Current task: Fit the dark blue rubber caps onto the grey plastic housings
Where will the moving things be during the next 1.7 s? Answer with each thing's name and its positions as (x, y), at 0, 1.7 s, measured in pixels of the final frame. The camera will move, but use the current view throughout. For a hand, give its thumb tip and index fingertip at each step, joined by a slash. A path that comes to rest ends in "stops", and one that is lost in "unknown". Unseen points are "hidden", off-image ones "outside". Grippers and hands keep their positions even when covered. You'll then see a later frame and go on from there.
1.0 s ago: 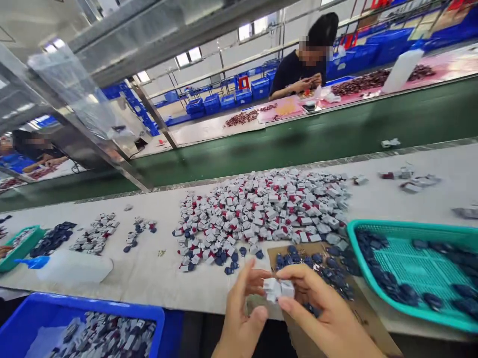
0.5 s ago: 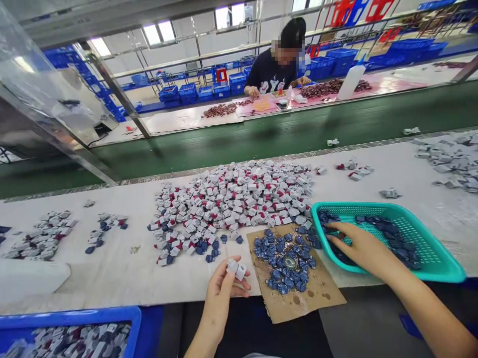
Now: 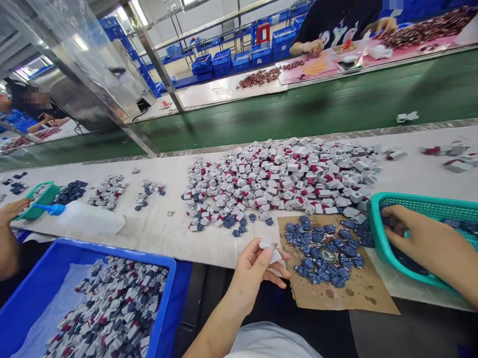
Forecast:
grey plastic housing: (270, 254) (258, 293)
left hand: (275, 247)/(278, 248) (249, 296)/(261, 292)
right hand: (381, 226)/(381, 222) (350, 272)/(345, 259)

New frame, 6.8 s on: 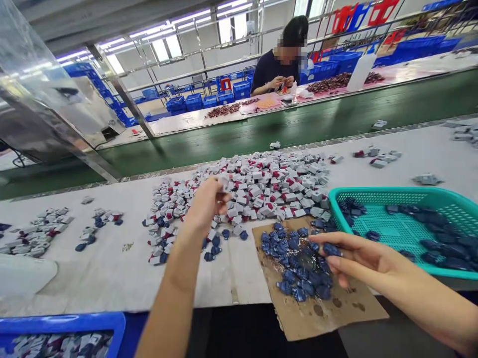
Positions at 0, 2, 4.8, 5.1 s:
grey plastic housing: (223, 182) (250, 272) hidden hidden
grey plastic housing: (275, 145) (275, 145) (201, 178) (231, 240)
dark blue rubber cap: (331, 250) (295, 255) hidden hidden
dark blue rubber cap: hidden hidden (337, 253) (316, 257)
left hand: (224, 186)/(229, 185) (256, 273)/(249, 266) (198, 169)/(209, 169) (237, 243)/(237, 232)
right hand: (321, 258)/(305, 243) (290, 258)/(300, 260) (344, 259)/(330, 244) (318, 262)/(312, 257)

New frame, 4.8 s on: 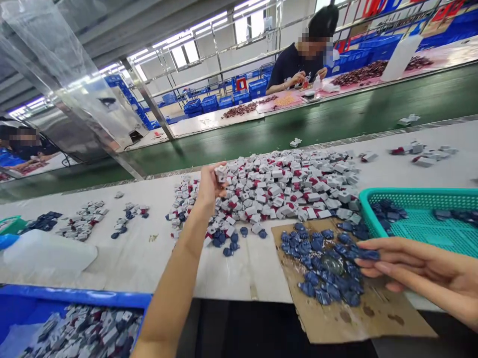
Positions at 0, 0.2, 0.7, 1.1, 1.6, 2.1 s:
grey plastic housing: (221, 173) (249, 235) (255, 251) (256, 255) (271, 274) (280, 289)
dark blue rubber cap: (367, 255) (342, 257) (330, 272) (331, 262) (294, 276) (294, 287)
left hand: (217, 164)/(228, 165) (256, 236)/(256, 227) (264, 256)/(260, 243) (265, 262)/(262, 247) (283, 283)/(275, 266) (293, 297)/(287, 281)
right hand: (376, 261)/(359, 245) (345, 262)/(337, 257) (338, 270)/(330, 273) (336, 267)/(334, 270) (298, 279)/(296, 274) (298, 289)/(307, 303)

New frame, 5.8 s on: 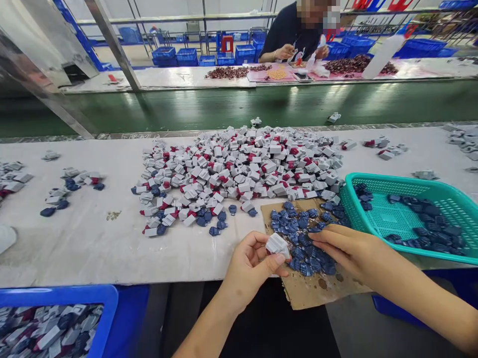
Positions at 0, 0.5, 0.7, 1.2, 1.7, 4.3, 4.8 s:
grey plastic housing: (278, 246) (278, 246) (277, 245) (285, 254) (287, 260) hidden hidden
grey plastic housing: (256, 121) (256, 121) (256, 121) (256, 121) (256, 121) (173, 135) (182, 140)
dark blue rubber cap: (308, 240) (310, 240) (309, 239) (317, 247) (306, 261) hidden hidden
dark blue rubber cap: hidden hidden hidden hidden hidden (396, 202) (364, 213)
left hand: (292, 254)/(278, 249) (289, 254)/(276, 250) (290, 251)/(276, 249) (299, 259)/(283, 254) (304, 274)/(284, 264) (187, 135)/(183, 129) (191, 138)/(189, 136)
right hand: (320, 240)/(313, 245) (320, 242)/(310, 240) (323, 245)/(314, 251) (323, 249)/(319, 241) (315, 265)/(310, 263) (397, 199)/(382, 200) unknown

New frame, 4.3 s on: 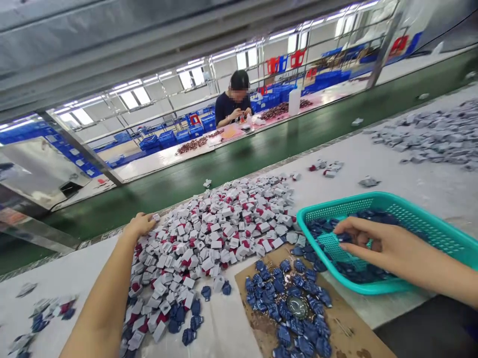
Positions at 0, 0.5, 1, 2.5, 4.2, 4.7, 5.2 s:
grey plastic housing: (155, 217) (162, 218) (161, 207) (239, 319) hidden hidden hidden
grey plastic housing: (208, 183) (208, 183) (208, 183) (208, 183) hidden (132, 215) (221, 256)
dark blue rubber cap: (344, 238) (324, 260) (302, 282) (253, 319) hidden hidden hidden
left hand: (162, 217)/(159, 212) (166, 219)/(165, 217) (154, 212)/(158, 213) (238, 332)/(235, 311) (144, 210)/(138, 208) (139, 214)/(134, 215) (217, 288)/(218, 271)

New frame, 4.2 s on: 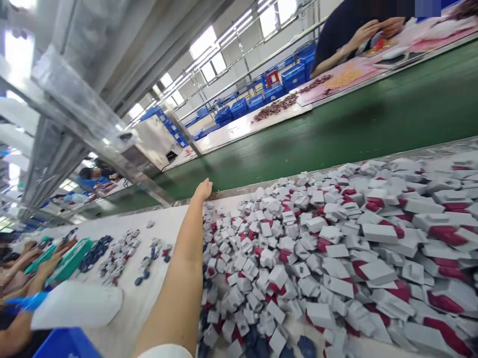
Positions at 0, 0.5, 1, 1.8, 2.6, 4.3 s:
grey plastic housing: hidden (206, 186) (324, 313) outside outside hidden

